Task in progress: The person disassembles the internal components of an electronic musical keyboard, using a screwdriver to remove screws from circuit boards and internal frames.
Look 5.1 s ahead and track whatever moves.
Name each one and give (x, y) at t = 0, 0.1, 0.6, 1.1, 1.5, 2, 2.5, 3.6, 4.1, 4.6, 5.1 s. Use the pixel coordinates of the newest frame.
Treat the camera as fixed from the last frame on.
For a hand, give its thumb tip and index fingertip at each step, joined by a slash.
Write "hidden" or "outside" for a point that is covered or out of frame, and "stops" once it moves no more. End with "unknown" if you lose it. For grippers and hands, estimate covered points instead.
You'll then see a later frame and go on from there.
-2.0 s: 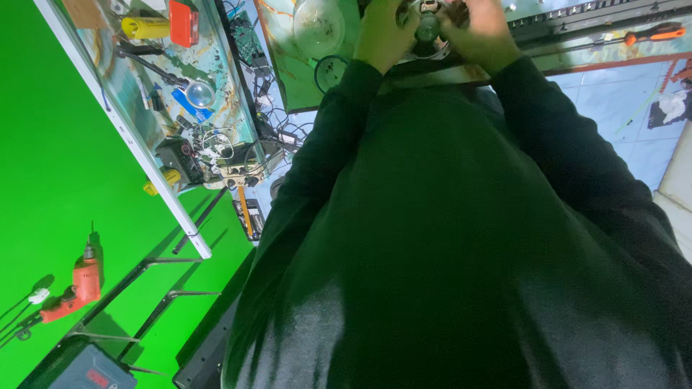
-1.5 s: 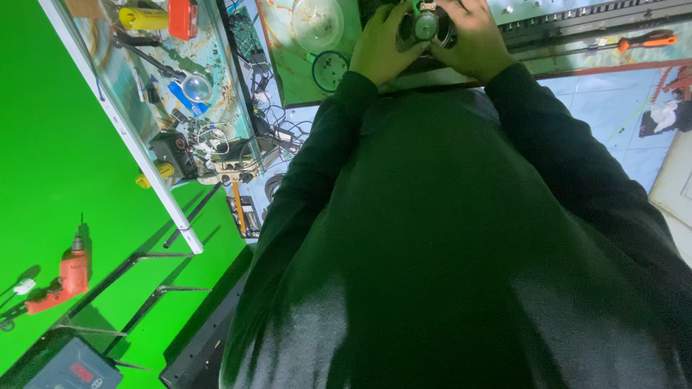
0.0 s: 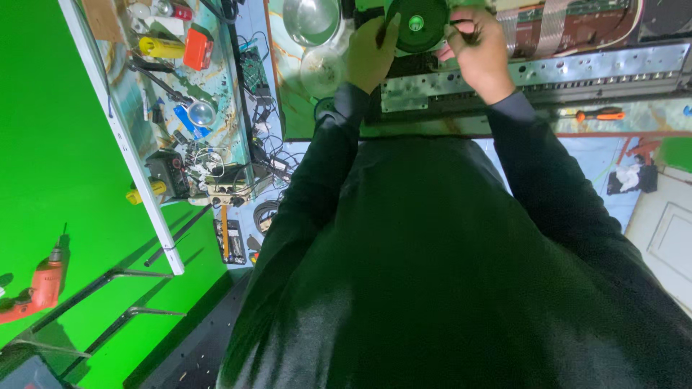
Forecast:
round black speaker: (416, 22) (417, 7) outside outside outside stops
left hand: (397, 20)/(388, 30) (399, 6)/(389, 14) outside outside outside (427, 30)/(418, 39) (429, 98)/(423, 98) (497, 67)/(490, 68) outside outside outside
right hand: (448, 30)/(450, 17) (446, 15)/(448, 4) outside outside outside (477, 41)/(479, 53) (482, 100)/(478, 109) (581, 52)/(582, 50) outside outside outside

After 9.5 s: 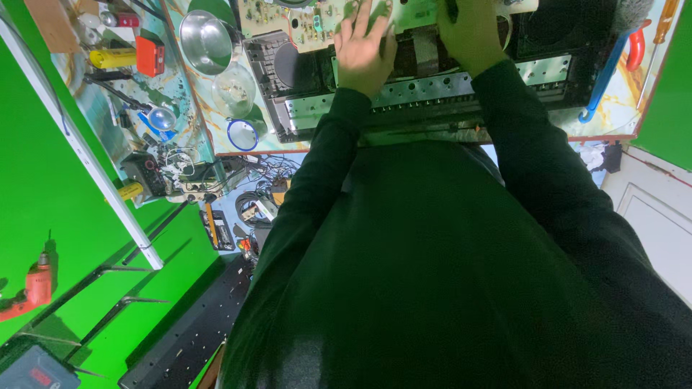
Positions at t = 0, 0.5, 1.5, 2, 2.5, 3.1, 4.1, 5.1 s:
left hand: (389, 35)/(387, 14) (390, 42)/(389, 14) (391, 38)/(392, 9) (392, 32)/outside (400, 22)/outside (404, 17)/(407, 1) (421, 124)/(415, 121) (514, 209)/(496, 211)
right hand: (443, 7)/(450, 6) (445, 13)/outside (438, 18)/outside (415, 5)/outside (421, 16)/outside (422, 19)/outside (510, 111)/(509, 113) (578, 175)/(574, 168)

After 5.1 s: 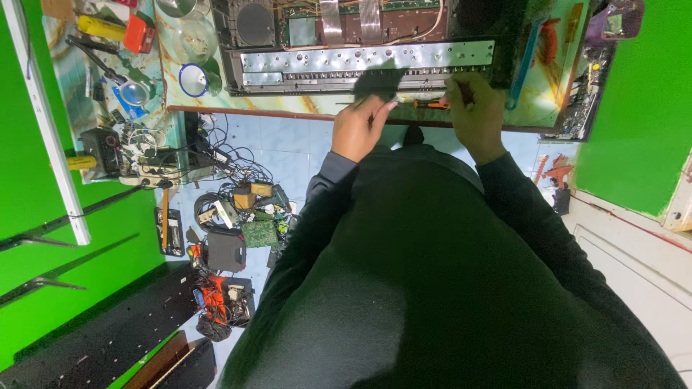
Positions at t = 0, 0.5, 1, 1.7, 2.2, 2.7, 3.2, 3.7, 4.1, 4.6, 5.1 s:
thin white cable: (425, 32) (425, 32) (425, 32) (378, 40) (361, 40) (335, 38) (303, 37) (317, 38) (312, 38) hidden hidden
left hand: (392, 104)/(379, 112) (379, 87)/(366, 97) (372, 66)/(375, 46) (364, 49)/(366, 43) (343, 58)/(349, 44) (300, 54)/(301, 46) (287, 61)/(286, 50) (285, 67)/(285, 46) (283, 67)/(287, 48) (276, 68)/(268, 34) (276, 70)/(271, 54)
right hand: (450, 86)/(450, 83) (425, 71)/(430, 78) (400, 50)/(404, 49) (387, 22)/(381, 32) (370, 22)/(363, 31) (340, 35)/(339, 35) (322, 36)/(325, 46) (317, 43)/(319, 48) (327, 39)/(329, 44) (290, 66)/(294, 63) (284, 61)/(286, 59)

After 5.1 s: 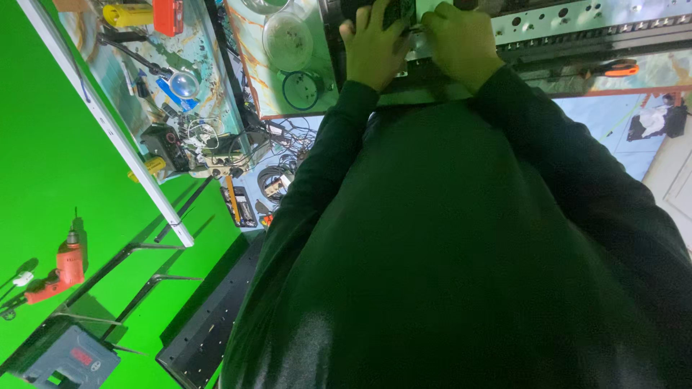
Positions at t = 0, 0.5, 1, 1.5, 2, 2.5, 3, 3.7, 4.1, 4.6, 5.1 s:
orange and black screwdriver: (589, 72) (589, 72) (589, 72) (589, 72) (589, 72) (589, 72) (589, 72) (623, 53) (583, 38) (493, 66) (495, 7)
left hand: (408, 37)/(402, 17) (403, 32)/(403, 14) (417, 33)/outside (425, 22)/(424, 5) (528, 50)/(533, 34) (553, 50)/(567, 33) (564, 53)/(569, 39) (532, 55)/(548, 36) (464, 52)/(473, 28) (413, 40)/(422, 11) outside
right hand: (429, 27)/(431, 23) (428, 31)/(428, 22) (433, 32)/(433, 17) (452, 30)/(451, 23) (555, 38)/(561, 33) (606, 52)/(602, 34) (616, 49)/(609, 33) (615, 49)/(622, 32) (508, 51)/(512, 40) (425, 45)/(424, 31) outside

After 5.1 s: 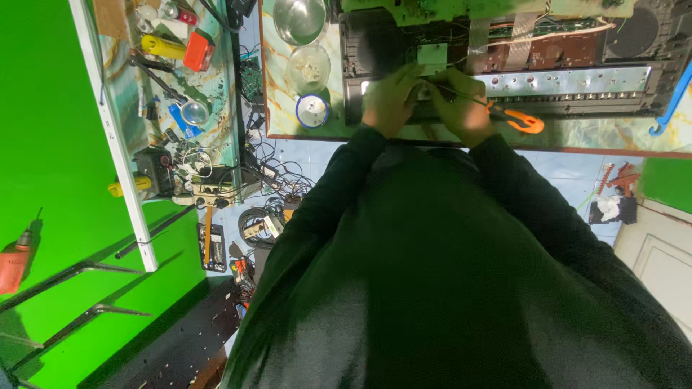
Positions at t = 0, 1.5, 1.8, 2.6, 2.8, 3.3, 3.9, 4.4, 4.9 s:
orange and black screwdriver: (490, 106) (478, 101) (477, 104) (473, 111) (469, 111) (467, 108) (460, 86) (445, 74) (461, 53)
left hand: (414, 90)/(419, 68) (419, 79)/(415, 62) (421, 82)/(411, 68) (417, 87)/(410, 75) (418, 88)/(409, 74) (416, 86)/(409, 74) (408, 86)/(406, 58) (448, 70)/(459, 41) (459, 56)/(468, 39)
right hand: (432, 85)/(433, 78) (433, 72)/(434, 64) (431, 77)/(433, 68) (427, 77)/(429, 72) (426, 79)/(428, 73) (425, 80)/(427, 73) (426, 78)/(425, 76) (423, 83)/(423, 70) (489, 45)/(499, 18)

